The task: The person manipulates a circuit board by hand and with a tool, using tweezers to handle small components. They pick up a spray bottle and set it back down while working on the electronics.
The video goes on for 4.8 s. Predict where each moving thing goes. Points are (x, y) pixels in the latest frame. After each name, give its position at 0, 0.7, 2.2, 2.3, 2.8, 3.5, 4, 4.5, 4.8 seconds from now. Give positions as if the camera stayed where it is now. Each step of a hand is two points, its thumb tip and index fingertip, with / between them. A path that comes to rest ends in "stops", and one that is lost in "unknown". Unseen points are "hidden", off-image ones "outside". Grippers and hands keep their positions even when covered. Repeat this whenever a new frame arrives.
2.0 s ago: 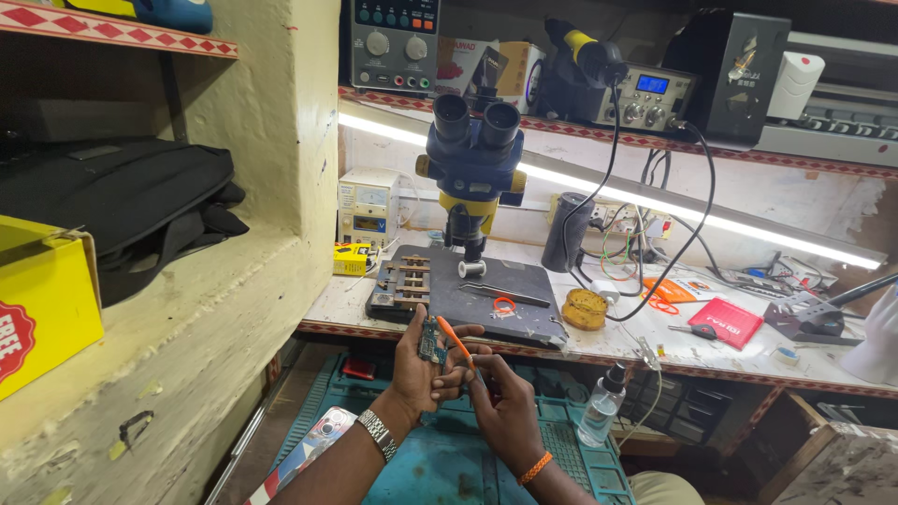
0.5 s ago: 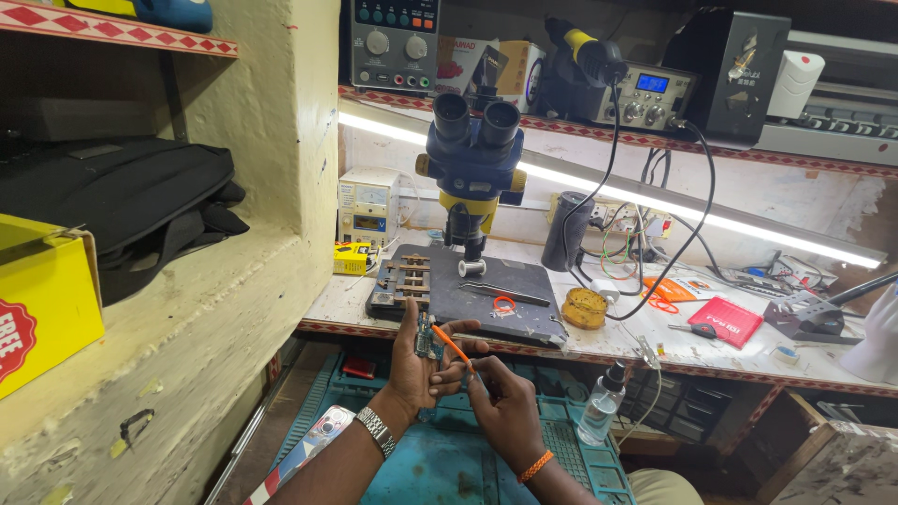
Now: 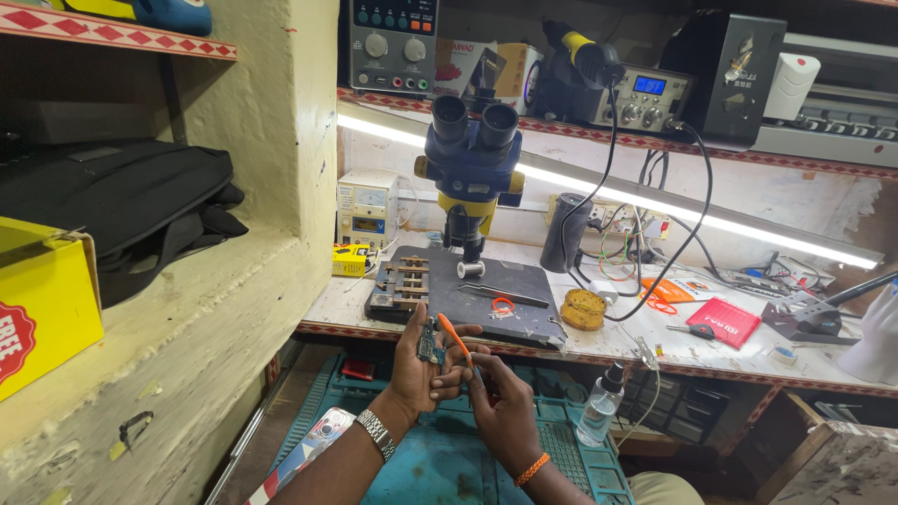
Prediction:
small circuit board: (431, 342) (432, 346) (411, 337) (409, 336) (410, 337) (411, 337) (425, 340) stops
orange toothbrush: (467, 358) (467, 361) (461, 371) (460, 370) (454, 377) (459, 377) (463, 366) (468, 359) (459, 369)
left hand: (414, 302)/(477, 332) (414, 302)/(481, 333) (383, 303)/(462, 312) (380, 302)/(460, 311) (377, 303)/(457, 310) (382, 302)/(460, 311) (402, 304)/(475, 322) (407, 306)/(479, 324) (398, 300)/(477, 319)
right hand: (468, 373)/(469, 358) (468, 378)/(471, 361) (464, 383)/(467, 378) (462, 384)/(465, 379) (456, 392)/(458, 384) (459, 393)/(464, 386) (462, 382)/(463, 376) (464, 371)/(469, 361) (459, 384)/(461, 377)

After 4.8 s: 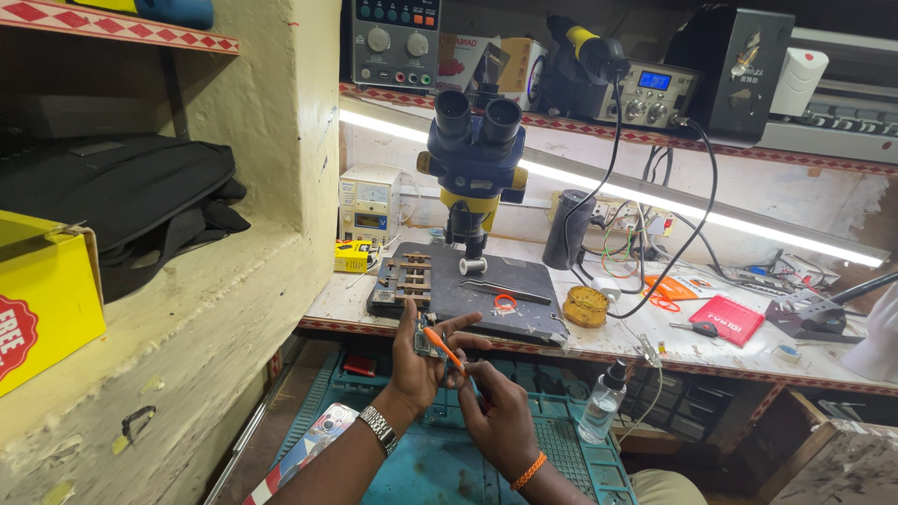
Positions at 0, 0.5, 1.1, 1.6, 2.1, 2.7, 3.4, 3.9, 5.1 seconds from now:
small circuit board: (427, 338) (438, 344) (435, 344) (437, 340) (434, 342) (433, 340) (440, 351) (446, 359) (449, 358)
orange toothbrush: (460, 366) (470, 357) (468, 361) (471, 355) (466, 359) (471, 358) (504, 352) (506, 352) (490, 364)
left hand: (400, 297)/(478, 316) (422, 303)/(490, 328) (416, 301)/(489, 326) (412, 301)/(488, 326) (408, 299)/(487, 324) (408, 300)/(484, 323) (432, 301)/(501, 348) (459, 333)/(473, 365) (460, 329)/(478, 368)
right hand: (461, 381)/(463, 374) (468, 369)/(468, 363) (466, 373)/(467, 365) (468, 367)/(469, 358) (464, 375)/(466, 368) (470, 369)/(470, 365) (498, 351)/(499, 348) (501, 351)/(506, 350) (487, 364)/(492, 361)

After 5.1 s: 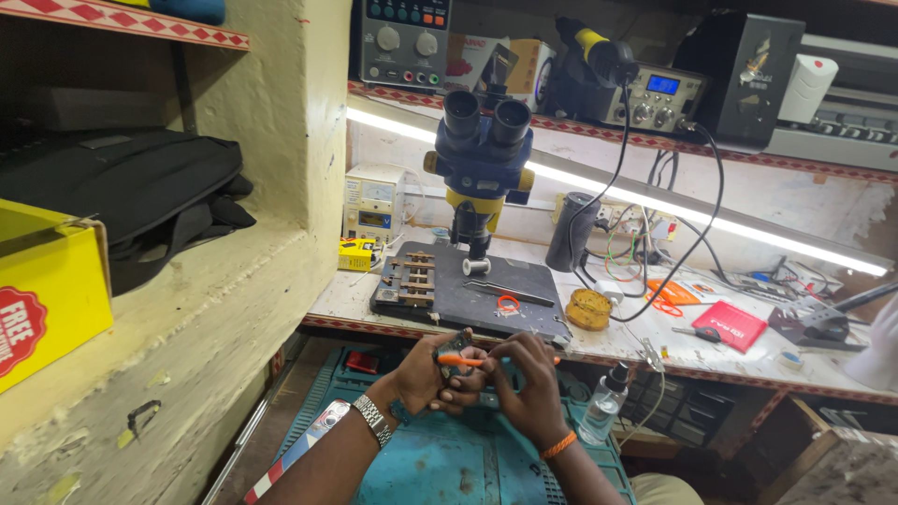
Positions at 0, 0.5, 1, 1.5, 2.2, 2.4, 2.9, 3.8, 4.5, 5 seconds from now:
orange toothbrush: (492, 363) (502, 358) (491, 362) (514, 354) (499, 363) (508, 354) (497, 361) stops
left hand: (463, 328)/(480, 367) (460, 326)/(464, 360) (461, 324)/(479, 358) (464, 337)/(481, 357) (457, 326)/(477, 353) (460, 316)/(461, 367) (457, 322)/(482, 345) (456, 318)/(483, 342) (454, 314)/(481, 346) (450, 310)/(477, 344)
right hand: (490, 363)/(495, 360) (495, 355)/(503, 355) (488, 361)/(493, 358) (507, 350)/(514, 351) (495, 359)/(501, 359) (501, 348)/(509, 352) (493, 358)/(501, 358) stops

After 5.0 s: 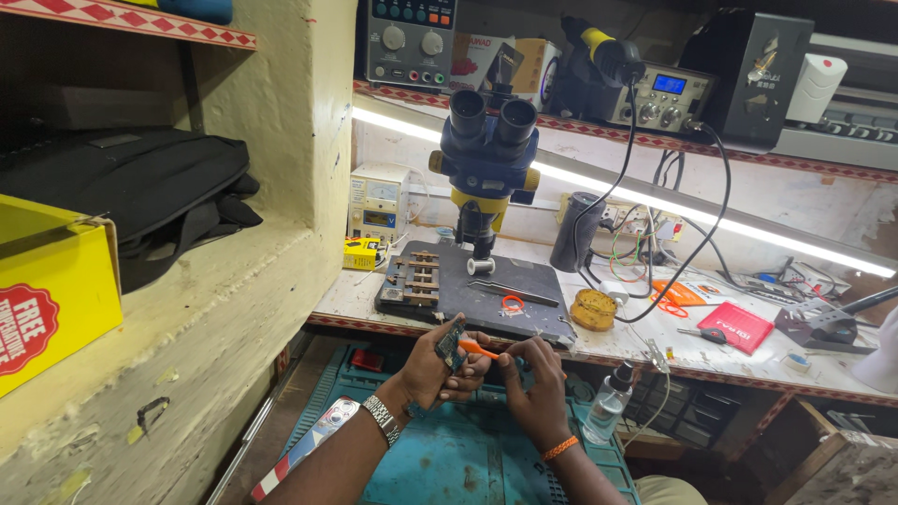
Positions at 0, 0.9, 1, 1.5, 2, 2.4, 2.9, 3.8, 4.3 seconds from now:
left hand: (457, 310)/(483, 345) (458, 316)/(485, 349) (463, 307)/(468, 361) (462, 315)/(491, 349) (458, 309)/(466, 357) (458, 313)/(462, 357) (464, 316)/(493, 350) (463, 312)/(498, 347) (463, 311)/(465, 364)

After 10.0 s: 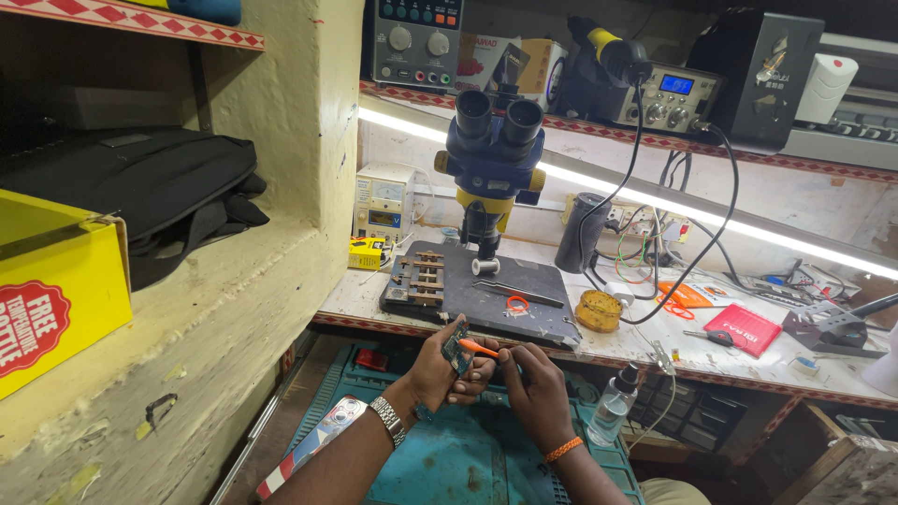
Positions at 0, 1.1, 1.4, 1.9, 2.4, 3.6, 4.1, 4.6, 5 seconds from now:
left hand: (458, 313)/(492, 350) (454, 306)/(494, 347) (453, 305)/(495, 346) (450, 304)/(494, 346) (450, 306)/(491, 343) (460, 311)/(499, 354) (467, 326)/(503, 351) (443, 303)/(490, 353) (439, 305)/(487, 354)

